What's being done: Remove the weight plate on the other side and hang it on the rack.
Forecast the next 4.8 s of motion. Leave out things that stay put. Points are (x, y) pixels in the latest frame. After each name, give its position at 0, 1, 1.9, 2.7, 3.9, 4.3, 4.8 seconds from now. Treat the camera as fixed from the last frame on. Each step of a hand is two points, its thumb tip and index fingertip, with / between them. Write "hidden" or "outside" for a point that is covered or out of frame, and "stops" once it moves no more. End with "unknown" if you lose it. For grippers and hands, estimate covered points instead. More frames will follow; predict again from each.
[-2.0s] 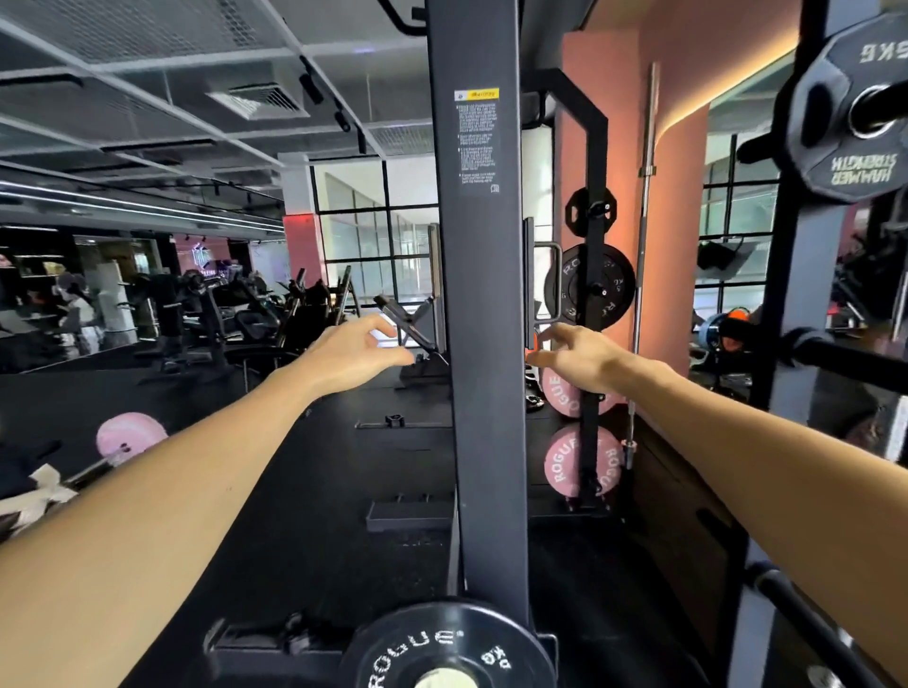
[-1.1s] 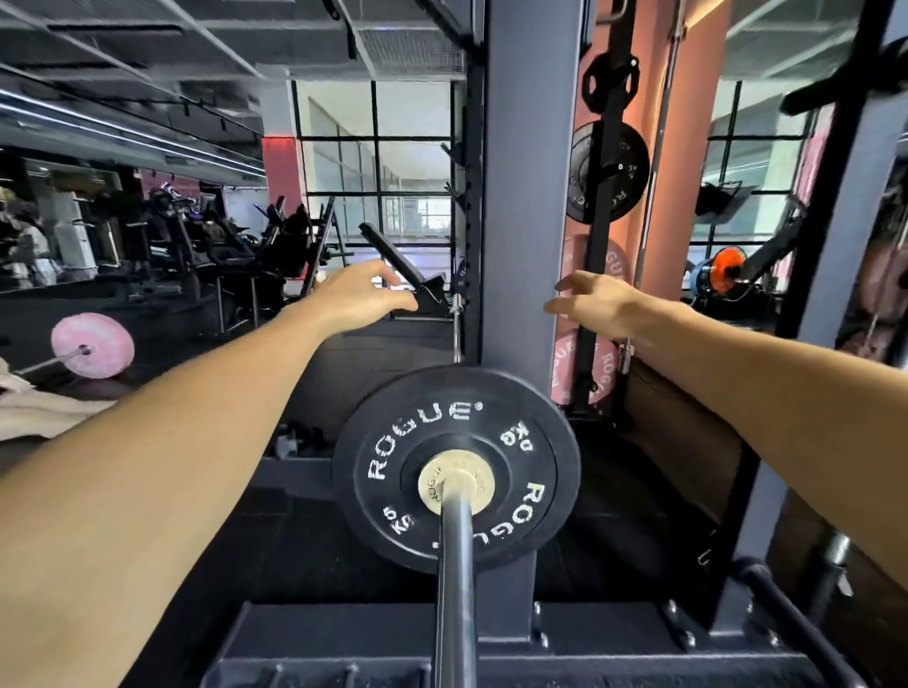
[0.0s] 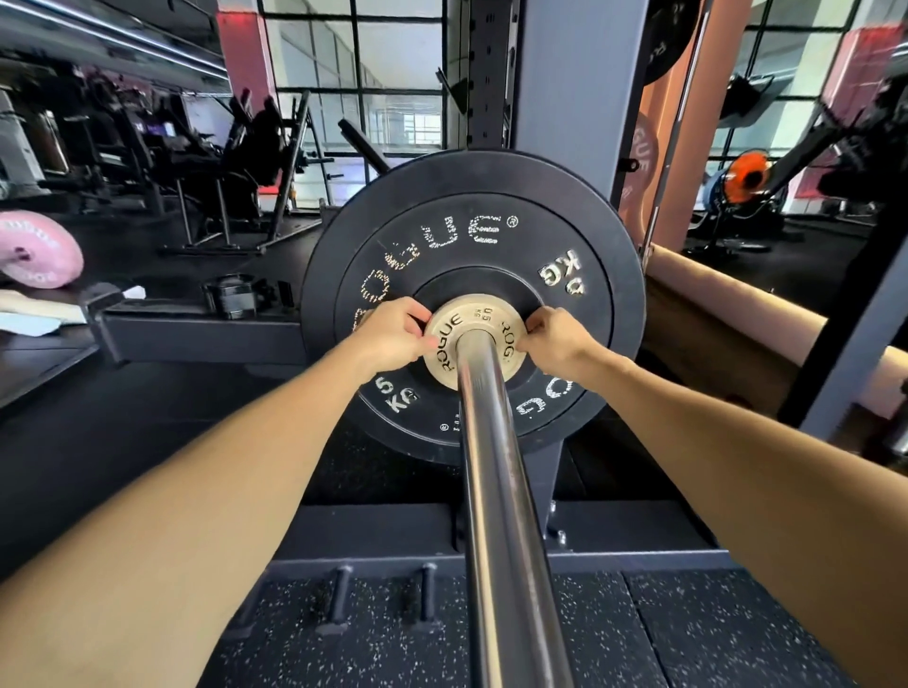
small cream Rogue 0.5 kg plate: (474, 340) (494, 474) (526, 661) outside hidden hidden hidden
left hand: (435, 341)/(430, 323) (427, 489)/(425, 500) outside outside unknown
right hand: (527, 341)/(532, 347) (566, 495)/(568, 492) outside outside unknown

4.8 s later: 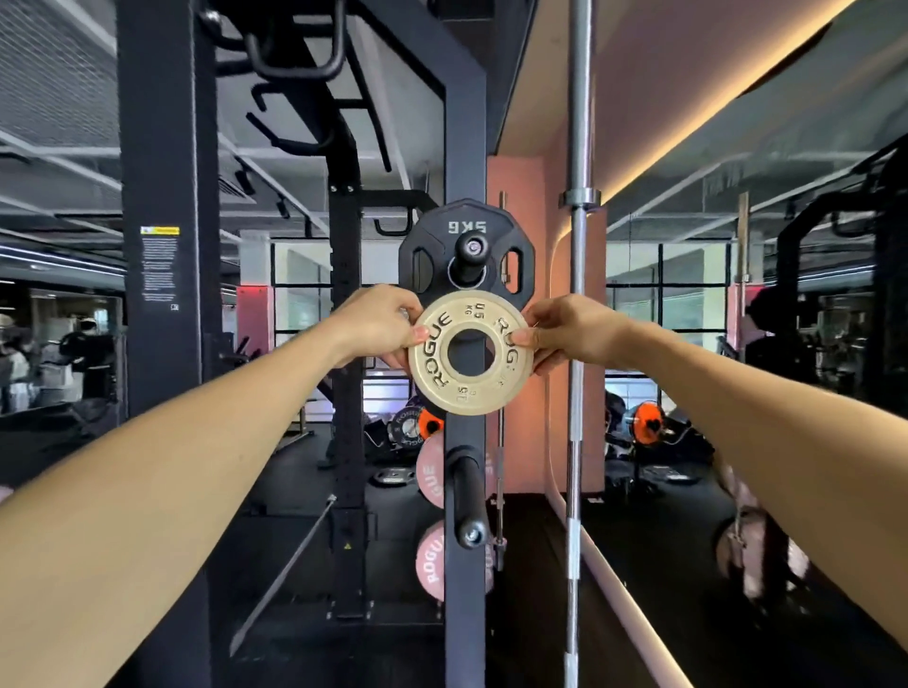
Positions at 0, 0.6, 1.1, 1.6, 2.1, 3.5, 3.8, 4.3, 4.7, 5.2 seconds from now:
small cream Rogue 0.5 kg plate: (471, 352) (475, 240) (469, 260) (467, 272) (460, 273) (460, 273) (460, 273) (460, 273) (460, 273) hidden
left hand: (426, 333)/(426, 331) (432, 217)/(432, 222) (439, 246)/(431, 246) (437, 260)/(426, 258) (441, 307)/(428, 291) outside outside outside outside outside
right hand: (513, 336)/(515, 343) (516, 224)/(519, 233) (502, 252)/(514, 250) (493, 262)/(516, 262) (494, 304)/(514, 302) outside outside outside outside outside

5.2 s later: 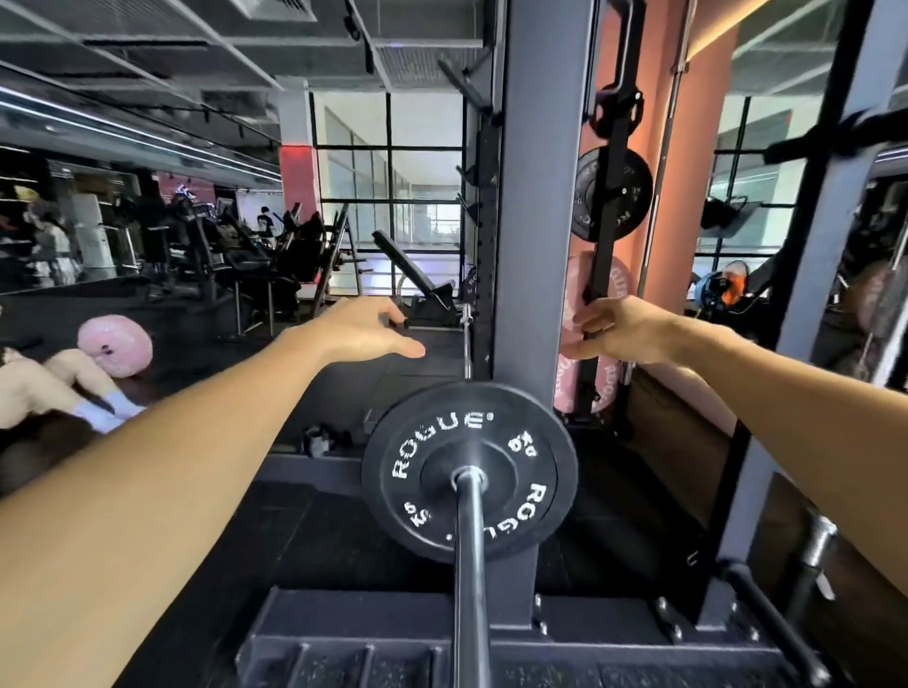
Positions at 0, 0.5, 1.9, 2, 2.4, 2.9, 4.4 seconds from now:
black Rogue 5 kg bumper plate: (470, 474) (470, 474) (469, 494) (470, 507) (471, 586) outside outside
left hand: (427, 348)/(406, 321) (400, 522)/(381, 474) (426, 465)/(389, 419) (423, 478)/(384, 429) (406, 559)/(361, 502) (384, 669)/(324, 584) outside
right hand: (561, 355)/(572, 327) (531, 538)/(549, 492) (519, 468)/(552, 432) (522, 479)/(554, 440) (531, 552)/(574, 499) (552, 663)/(603, 570) outside

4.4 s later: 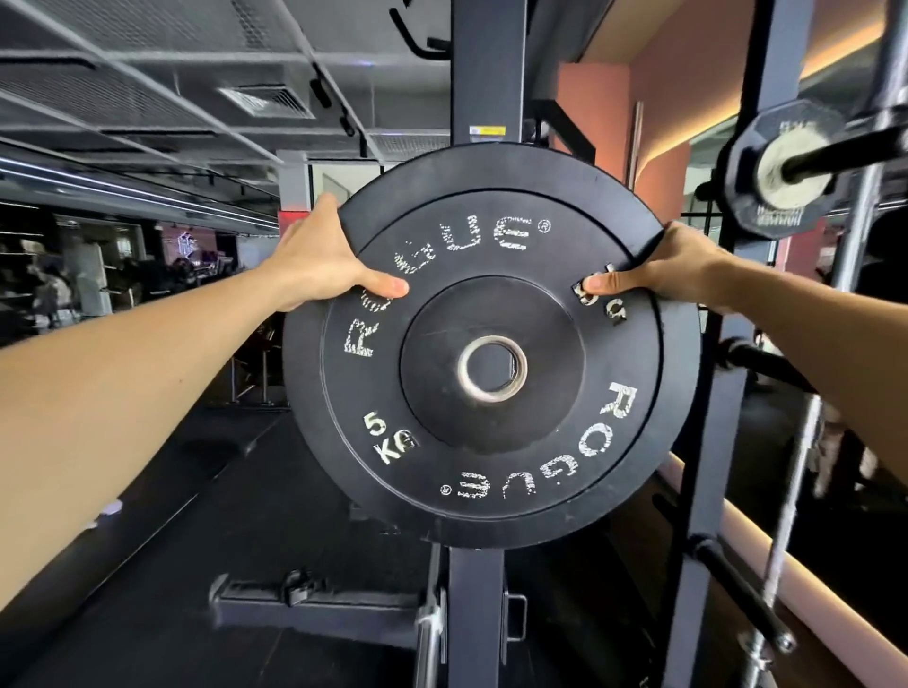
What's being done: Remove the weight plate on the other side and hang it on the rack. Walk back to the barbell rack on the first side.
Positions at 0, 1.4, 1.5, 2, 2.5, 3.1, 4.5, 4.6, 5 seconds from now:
black Rogue 5 kg bumper plate: (492, 360) outside outside (897, 379) (821, 374) (764, 352) stops
left hand: (413, 284)/(352, 227) outside/(827, 246) (903, 303)/(820, 256) (835, 327)/(771, 286) (778, 329)/(736, 293) (724, 318)/(690, 288) (748, 333)/(703, 308) (756, 353)/(713, 332) (831, 592)/(767, 568)
right hand: (586, 295)/(595, 274) outside outside outside (895, 329)/(877, 309) (818, 316)/(833, 293) (860, 318)/(856, 306) (872, 331)/(862, 320) outside/(887, 530)

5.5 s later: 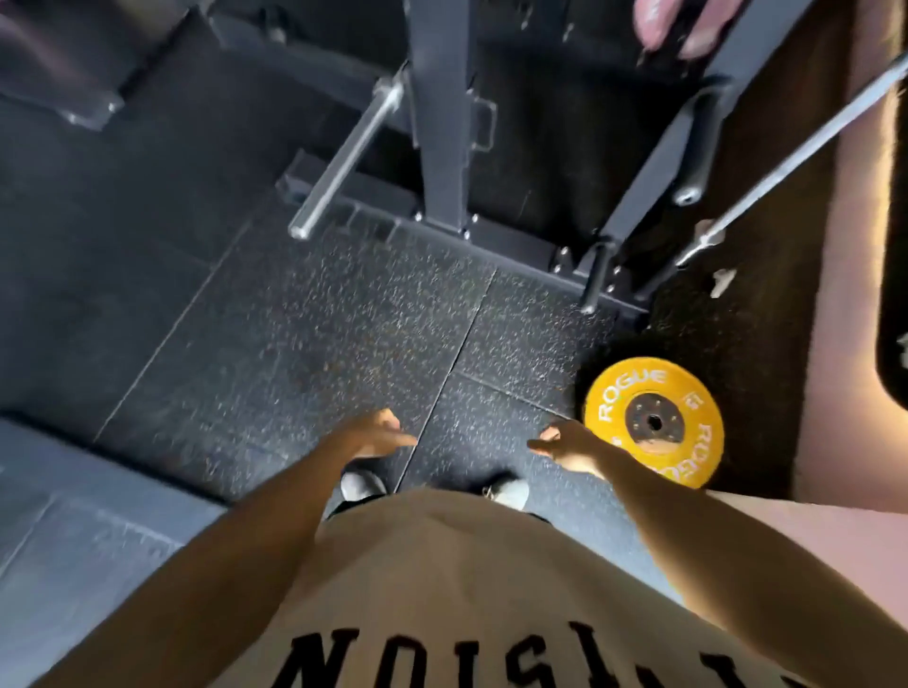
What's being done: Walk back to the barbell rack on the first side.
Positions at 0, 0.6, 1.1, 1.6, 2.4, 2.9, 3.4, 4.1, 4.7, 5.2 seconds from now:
left hand: (417, 454)/(393, 446) (184, 451)/(185, 464) (98, 377)/(104, 401) (4, 192)/(14, 208) outside outside outside outside outside outside
right hand: (522, 449)/(538, 455) (291, 379)/(315, 372) (168, 294)/(188, 296) (95, 155)/(119, 166) outside outside outside outside outside outside

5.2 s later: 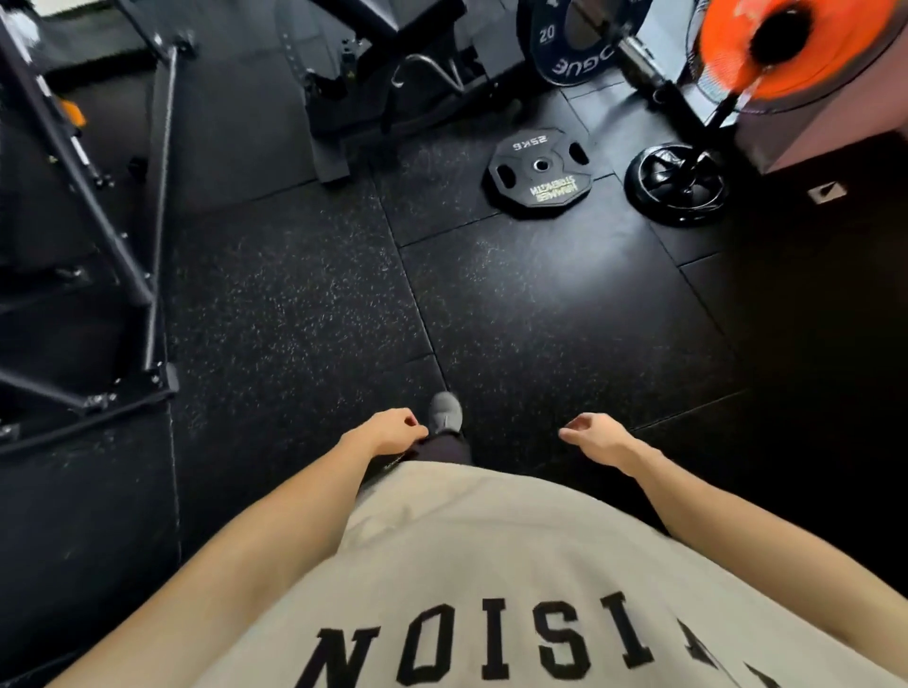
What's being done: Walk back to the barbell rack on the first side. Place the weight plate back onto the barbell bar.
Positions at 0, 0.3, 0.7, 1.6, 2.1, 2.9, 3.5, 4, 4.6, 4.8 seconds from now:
left hand: (431, 422)/(423, 428) (487, 281)/(476, 288) (588, 180)/(573, 188) (885, 55)/(862, 65) outside outside outside unknown
right hand: (560, 426)/(568, 428) (588, 329)/(594, 339) (660, 239)/(661, 249) outside outside outside outside unknown

